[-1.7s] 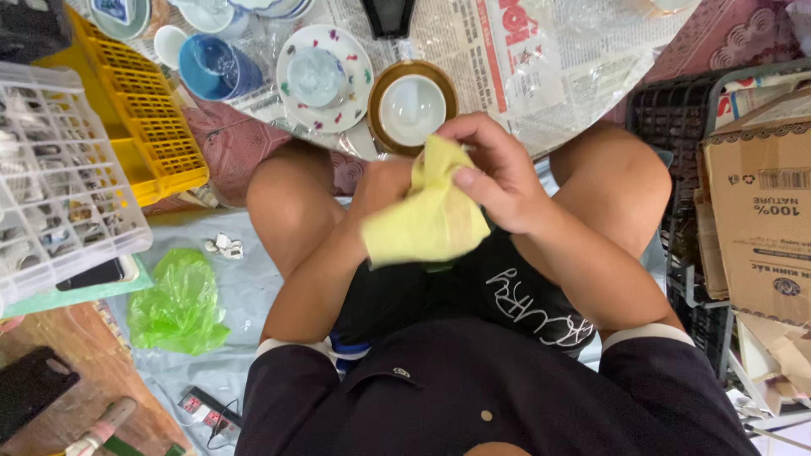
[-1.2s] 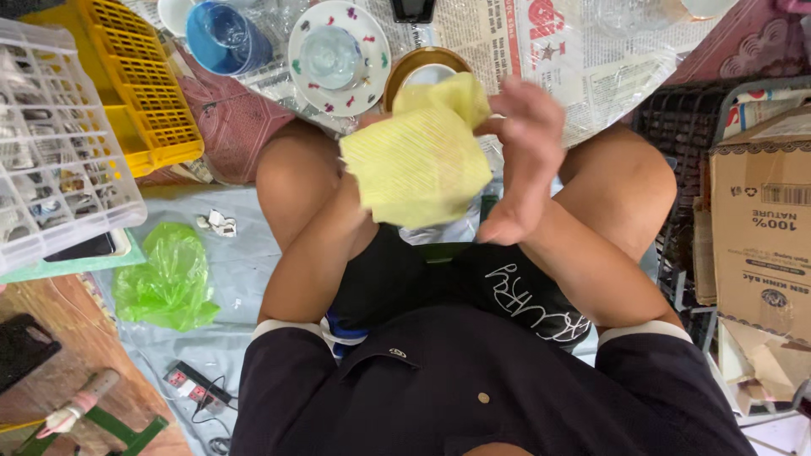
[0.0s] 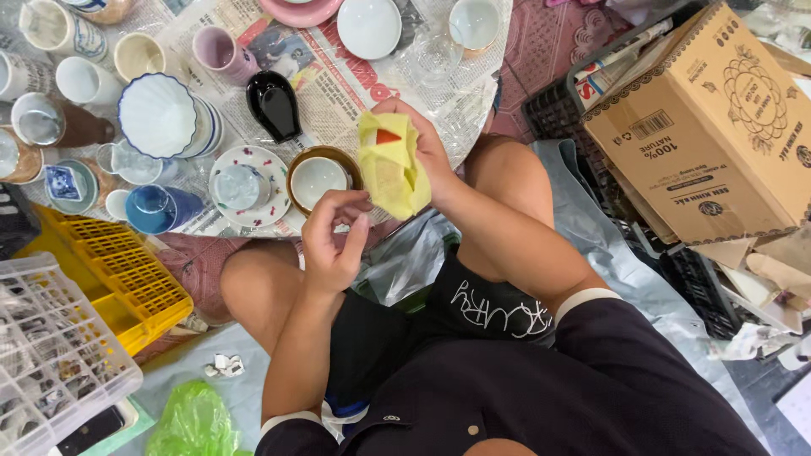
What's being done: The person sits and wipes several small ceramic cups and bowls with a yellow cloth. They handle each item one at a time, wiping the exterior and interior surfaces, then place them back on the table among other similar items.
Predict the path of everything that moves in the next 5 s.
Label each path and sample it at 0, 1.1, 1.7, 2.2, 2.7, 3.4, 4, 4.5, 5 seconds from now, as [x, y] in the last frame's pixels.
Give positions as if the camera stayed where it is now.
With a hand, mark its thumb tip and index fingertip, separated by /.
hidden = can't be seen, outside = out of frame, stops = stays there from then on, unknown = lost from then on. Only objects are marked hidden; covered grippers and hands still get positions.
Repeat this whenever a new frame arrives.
yellow cloth: [393, 167] [351, 194] [341, 197] [355, 196] [390, 172] [343, 214] [385, 192] [333, 233] [346, 200]
red bowl with cream interior: [389, 139] [341, 194] [344, 200] [346, 204] [405, 145] [307, 223] [261, 207] [136, 111] [165, 98]
left hand: [363, 216]/[361, 196] [329, 209]/[321, 178] [341, 206]/[322, 168] [326, 207]/[310, 181] [334, 203]/[336, 190] [307, 224]/[301, 205] [225, 202]/[252, 185] [111, 91]/[93, 95] [143, 83]/[127, 87]
right hand: [382, 143]/[377, 125] [357, 175]/[370, 169] [361, 190]/[349, 194] [351, 195]/[339, 166] [395, 158]/[377, 148] [345, 226]/[337, 199] [424, 141]/[396, 143] [355, 229]/[356, 219] [372, 196]/[372, 183]

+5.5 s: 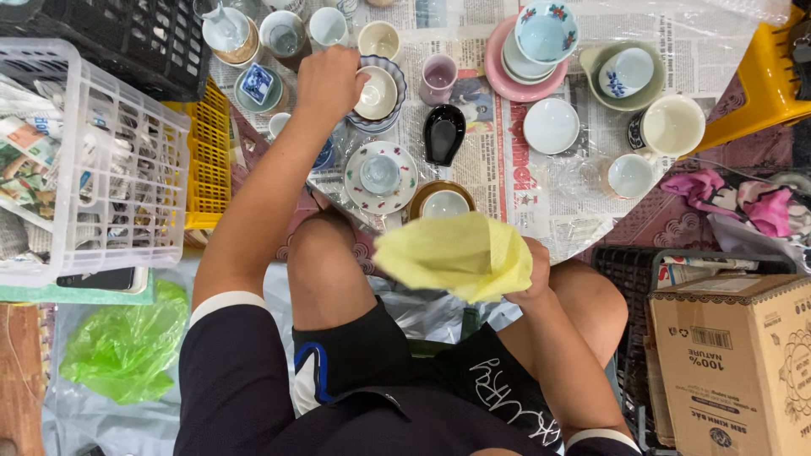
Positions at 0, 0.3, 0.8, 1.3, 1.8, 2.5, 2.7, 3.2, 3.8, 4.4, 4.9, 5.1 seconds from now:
yellow cloth: [456, 256] [455, 258] [482, 228] [488, 204] [468, 199] [358, 314] [366, 295] [374, 275] [426, 230] [404, 260] [408, 267] [412, 270]
red bowl with cream interior: [375, 92] [362, 107] stops
light blue floral bowl: [546, 32] [546, 32] [528, 42] [539, 14] [408, 247] [416, 285] [419, 297] hidden hidden [429, 231] hidden hidden
left hand: [366, 78]/[353, 68] [369, 78]/[362, 62] [491, 93]/[510, 60] [521, 52]/[522, 48] [370, 207]/[387, 194] [358, 246]/[376, 253] [365, 231]/[380, 242] [380, 237]/[389, 240] [413, 253]/[416, 246] [429, 269]/[421, 241] [427, 264]/[424, 236] [437, 280]/[434, 243]
right hand: [484, 271]/[490, 257] [486, 266]/[494, 258] [531, 232]/[531, 205] [536, 221]/[527, 200] [525, 210]/[511, 191] [436, 318]/[391, 300] [408, 329]/[397, 295] [419, 307]/[411, 287] [478, 239]/[454, 231] [433, 314]/[429, 262] [440, 283]/[446, 226] [437, 302]/[446, 222]

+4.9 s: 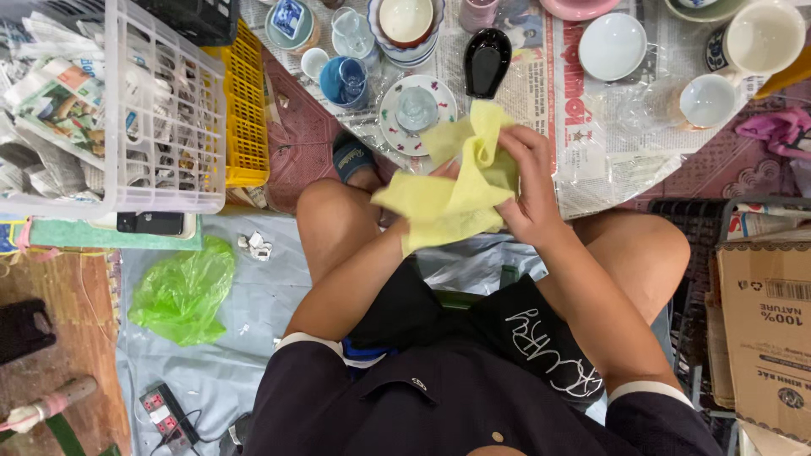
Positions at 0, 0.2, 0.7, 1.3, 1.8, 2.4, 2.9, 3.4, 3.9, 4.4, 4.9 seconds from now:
yellow cloth: [456, 184] [461, 185] [473, 195] [507, 186] [498, 193] [461, 217] [468, 201] [474, 201] [470, 185] [483, 172] [494, 175]
light blue floral bowl: hidden hidden hidden hidden hidden hidden hidden hidden [488, 161] [510, 136] [516, 128]
left hand: [476, 181]/[473, 155] [487, 198]/[483, 162] [497, 223]/[494, 168] [468, 176]/[489, 173] [490, 212]/[496, 179] [499, 200]/[509, 179] [502, 200]/[509, 174] [498, 203]/[499, 167] [505, 192]/[491, 138] [502, 176]/[498, 128] [506, 163]/[508, 129]
right hand: [492, 195]/[501, 135] [490, 212]/[503, 128] [512, 230]/[515, 132] [572, 189]/[532, 151] [539, 230]/[518, 156] [478, 246]/[487, 196] [477, 225]/[501, 162] [478, 225]/[519, 162] [495, 190]/[507, 178] [515, 193]/[505, 177] [543, 165]/[530, 148]

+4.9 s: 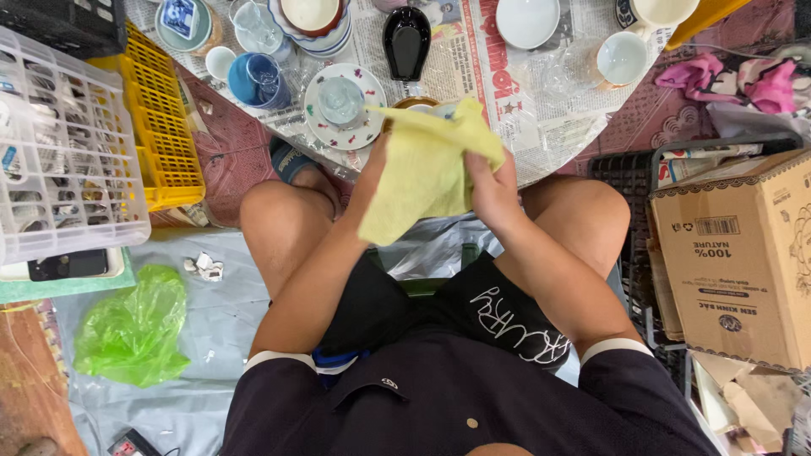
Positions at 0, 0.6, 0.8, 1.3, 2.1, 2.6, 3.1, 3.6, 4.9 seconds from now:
yellow cloth: [426, 167] [450, 131] [420, 162] [406, 190] [391, 175] [411, 162] [416, 171] [417, 187] [453, 180]
light blue floral bowl: [438, 117] [470, 103] [438, 145] [402, 147] [377, 155] hidden hidden hidden hidden
left hand: [432, 154]/[428, 119] [439, 200]/[419, 122] [406, 201]/[417, 114] [374, 181]/[411, 126] [391, 157]/[383, 127] [397, 175]/[385, 132] [419, 188]/[395, 129] [425, 187]/[381, 123] [428, 198]/[432, 130]
right hand: [473, 149]/[459, 134] [462, 161]/[466, 135] [431, 197]/[434, 184] [414, 207]/[403, 192] [430, 173]/[423, 143] [444, 168]/[469, 129] [444, 174]/[440, 130] [439, 175]/[445, 146] [460, 154]/[459, 131]

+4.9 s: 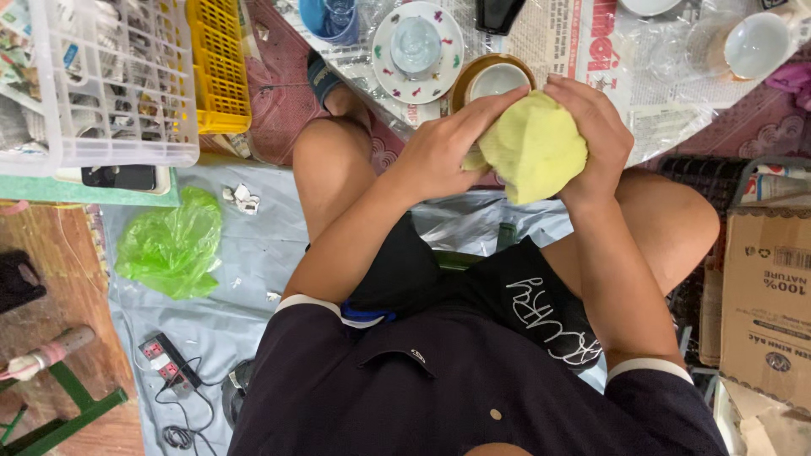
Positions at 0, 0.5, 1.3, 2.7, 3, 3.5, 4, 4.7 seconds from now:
yellow cloth: [532, 147] [526, 174] [542, 143] [530, 148] [522, 156] [533, 146] [541, 107] [528, 112]
light blue floral bowl: hidden hidden [510, 176] [495, 176] [485, 169] [497, 162] [497, 139] [501, 116]
left hand: [498, 162]/[526, 83] [508, 204]/[533, 118] [506, 159]/[491, 116] [505, 155]/[499, 117] [503, 171]/[514, 127] [499, 194]/[521, 123] [501, 193]/[508, 95] [507, 150]/[505, 83]
right hand: [546, 119]/[554, 91] [524, 169]/[521, 143] [551, 117]/[565, 94] [548, 140]/[563, 126] [530, 164]/[538, 150] [537, 121]/[558, 120] [506, 137]/[590, 78] [512, 161]/[516, 144]

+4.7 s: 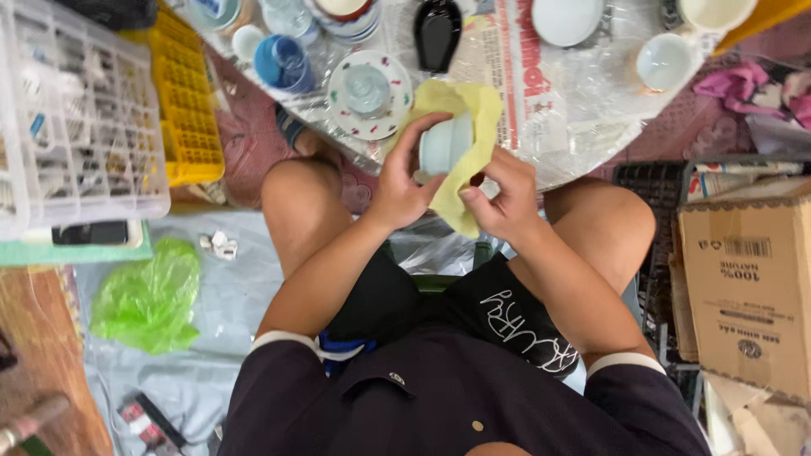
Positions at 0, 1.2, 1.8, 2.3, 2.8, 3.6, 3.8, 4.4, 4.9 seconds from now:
yellow cloth: [466, 139] [416, 130] [424, 148] [416, 137] [423, 136] [429, 160] [443, 149] [459, 144] [450, 149]
light blue floral bowl: [445, 146] hidden [420, 160] [423, 176] [418, 171] [446, 187] [455, 192] hidden hidden
left hand: [456, 175]/[444, 117] [415, 159]/[428, 134] [412, 163]/[425, 137] [437, 193]/[410, 141] [400, 148]/[434, 142] [442, 199]/[431, 152] [457, 198]/[450, 152] [464, 195]/[463, 153] [464, 185]/[454, 134]
right hand: [459, 183]/[461, 168] [430, 190]/[420, 164] [436, 183]/[445, 176] [429, 202]/[443, 184] [425, 196]/[441, 158] [463, 208]/[457, 116] [494, 193]/[476, 103] [493, 187]/[492, 109] [467, 194]/[492, 114]

